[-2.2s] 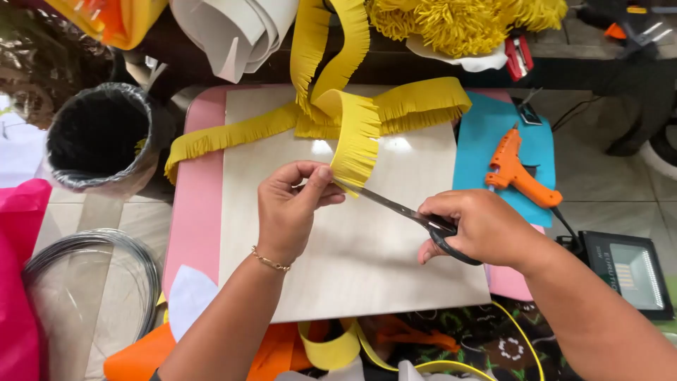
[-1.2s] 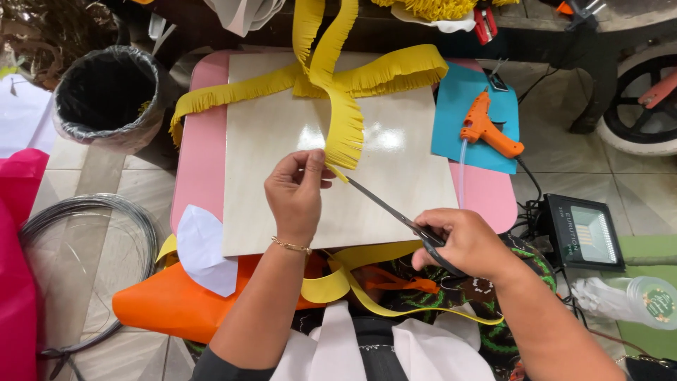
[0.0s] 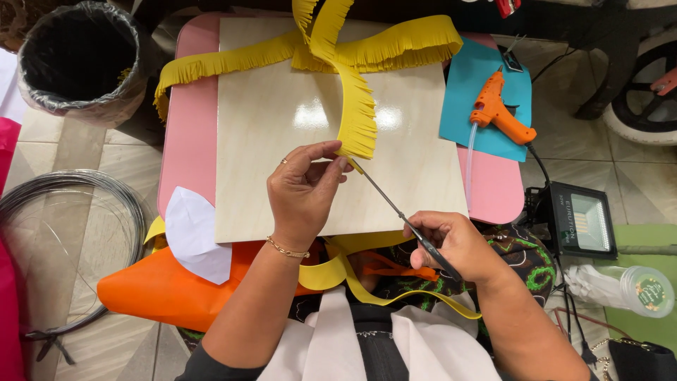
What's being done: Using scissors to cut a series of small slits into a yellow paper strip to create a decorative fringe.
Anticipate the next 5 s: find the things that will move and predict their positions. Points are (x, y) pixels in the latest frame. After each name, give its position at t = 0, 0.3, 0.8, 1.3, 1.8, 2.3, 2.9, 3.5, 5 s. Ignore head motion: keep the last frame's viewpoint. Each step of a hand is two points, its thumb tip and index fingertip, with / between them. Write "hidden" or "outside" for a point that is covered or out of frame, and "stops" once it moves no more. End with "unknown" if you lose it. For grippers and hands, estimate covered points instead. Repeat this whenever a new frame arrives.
left hand: (342, 160)/(338, 143) (340, 159)/(336, 142) (344, 161)/(339, 144) (347, 163)/(342, 148) (344, 161)/(343, 151) (345, 165)/(346, 153) (347, 164)/(348, 155) stops
right hand: (401, 263)/(403, 237) (403, 264)/(403, 238) (402, 261)/(404, 236) (409, 261)/(412, 237) (410, 258)/(413, 234) (412, 258)/(416, 235) (411, 254)/(415, 234) stops

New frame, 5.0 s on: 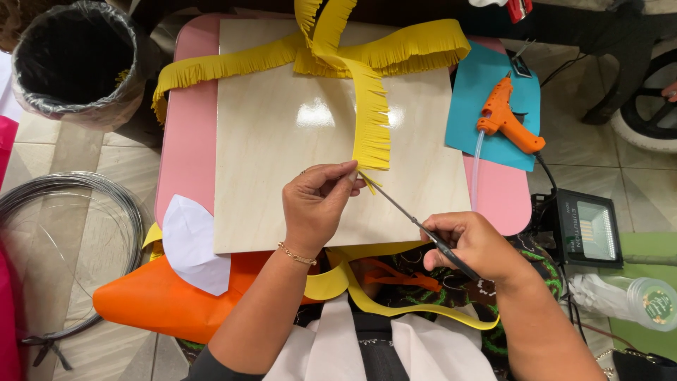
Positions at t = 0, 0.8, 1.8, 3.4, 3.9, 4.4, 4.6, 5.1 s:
black-handled scissors: (414, 220) (508, 216) (499, 227) (520, 253) (548, 233) (591, 202) (610, 188) (643, 134)
fringed yellow strip: (357, 70) (338, 22) (254, 4) stops
plain yellow strip: (345, 273) (345, 273) (345, 273) (349, 268) (355, 263) (495, 258) (360, 113) (198, 105)
left hand: (355, 176)/(355, 164) (348, 25)/(321, 44) (218, 27)/(244, 23) (329, 279)/(311, 263) (241, 330)/(243, 312) (126, 104)/(90, 106) (191, 193)/(174, 196) unknown
right hand: (415, 264)/(420, 243) (491, 240)/(483, 227) (477, 242)/(479, 228) (492, 276)/(511, 260) (557, 316)/(562, 290) unknown

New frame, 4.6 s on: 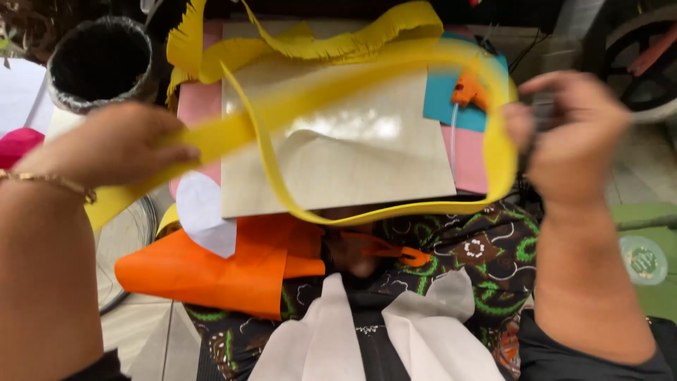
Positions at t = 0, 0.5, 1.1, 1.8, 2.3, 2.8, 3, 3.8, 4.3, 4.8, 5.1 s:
black-handled scissors: (540, 119) (513, 38) (505, 2) outside (458, 11) (389, 55) (376, 97) (363, 106) (363, 111) stops
plain yellow strip: (338, 85) (195, 19) outside (271, 31) (264, 114) (200, 66) (199, 62) (229, 86) (231, 91) stops
left hand: (199, 155)/(185, 162) outside outside unknown
right hand: (509, 106)/(523, 90) (461, 113)/(469, 73) (474, 55)/(460, 15) outside (408, 55)/(426, 29) (367, 103)/(381, 73) (367, 128)/(368, 109) (352, 137)/(361, 119) (351, 141)/(362, 124) (350, 144)/(362, 127) (349, 146)/(360, 129)

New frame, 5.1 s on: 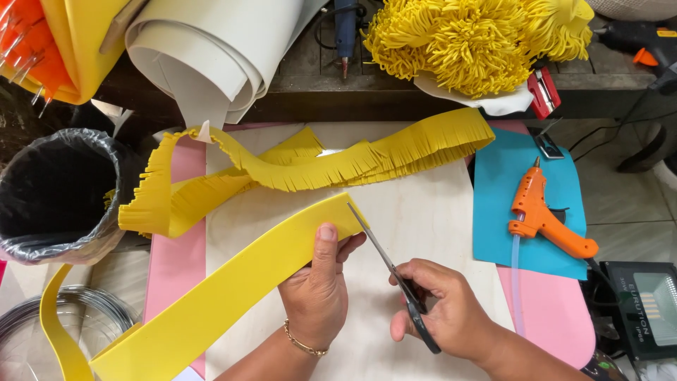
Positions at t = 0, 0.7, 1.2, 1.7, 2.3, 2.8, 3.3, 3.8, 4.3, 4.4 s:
plain yellow strip: (208, 296) (209, 297) (195, 300) (209, 298) (208, 299) (210, 301) (211, 303) (208, 304) (201, 305) (201, 304)
left hand: (327, 230)/(325, 216) (328, 231)/(327, 215) (310, 225)/(304, 206) (327, 230)/(324, 212) (327, 231)/(322, 215) (329, 232)/(325, 216) (331, 234)/(328, 219) (329, 233)/(327, 221) (314, 229)/(309, 211) (315, 229)/(308, 210)

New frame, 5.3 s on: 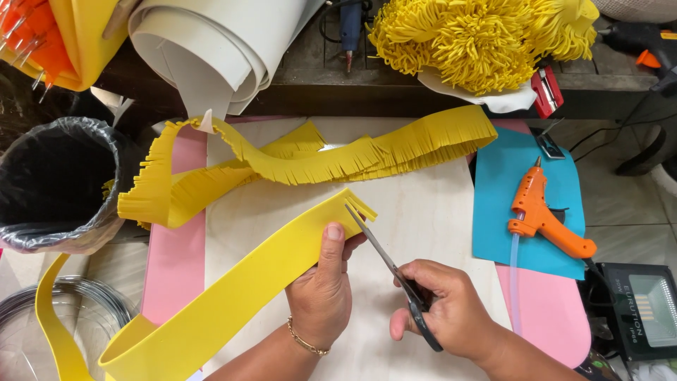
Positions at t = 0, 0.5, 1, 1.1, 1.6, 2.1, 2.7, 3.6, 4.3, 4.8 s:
black-handled scissors: (396, 271) (396, 267) (393, 270) (393, 270) (396, 268) (394, 273) (391, 272) (395, 274) (399, 270) (453, 276)
plain yellow strip: (212, 300) (212, 299) (208, 299) (209, 299) (213, 299) (215, 301) (211, 300) (219, 302) (221, 295) (251, 277)
left hand: (333, 229)/(331, 211) (332, 230)/(328, 210) (327, 225)/(323, 208) (330, 227)/(327, 208) (335, 228)/(333, 206) (328, 228)/(328, 208) (327, 225)/(322, 210) (343, 227)/(339, 218) (338, 219)/(331, 207) (407, 205)/(393, 190)
right hand: (379, 329)/(400, 291) (383, 323)/(404, 295) (380, 333)/(396, 291) (379, 332)/(397, 289) (386, 320)/(402, 297) (381, 333)/(398, 292) (377, 332)/(395, 290) (376, 330)/(395, 291) (389, 323)/(403, 294) (423, 336)/(449, 298)

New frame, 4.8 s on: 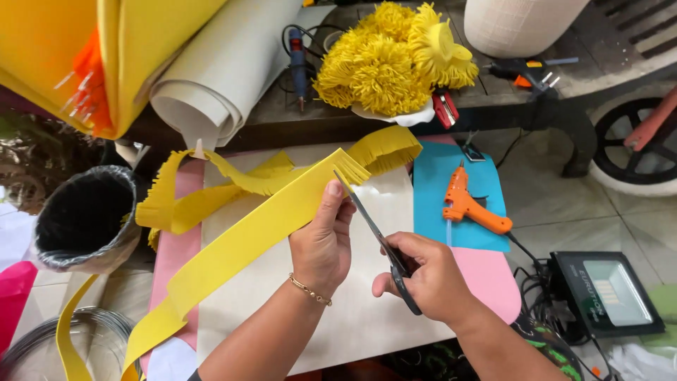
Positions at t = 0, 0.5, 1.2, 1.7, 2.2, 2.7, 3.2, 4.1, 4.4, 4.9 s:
plain yellow strip: (227, 243) (236, 249) (238, 248) (240, 248) (239, 249) (239, 251) (237, 251) (233, 255) (227, 257) (233, 259)
left hand: (335, 188)/(327, 180) (339, 203)/(341, 202) (330, 204)/(331, 204) (331, 205)/(333, 207) (327, 204)/(331, 206) (332, 206)/(334, 206) (330, 206)/(333, 203) (327, 204)/(324, 199) (318, 198)/(317, 196) (327, 203)/(328, 203)
right hand: (363, 290)/(383, 261) (369, 291)/(387, 263) (380, 286)/(386, 266) (376, 293)/(388, 269) (381, 289)/(385, 269) (373, 290)/(387, 268) (383, 289)/(382, 271) (373, 292)/(381, 272) (373, 300)/(378, 268) (369, 296)/(379, 265)

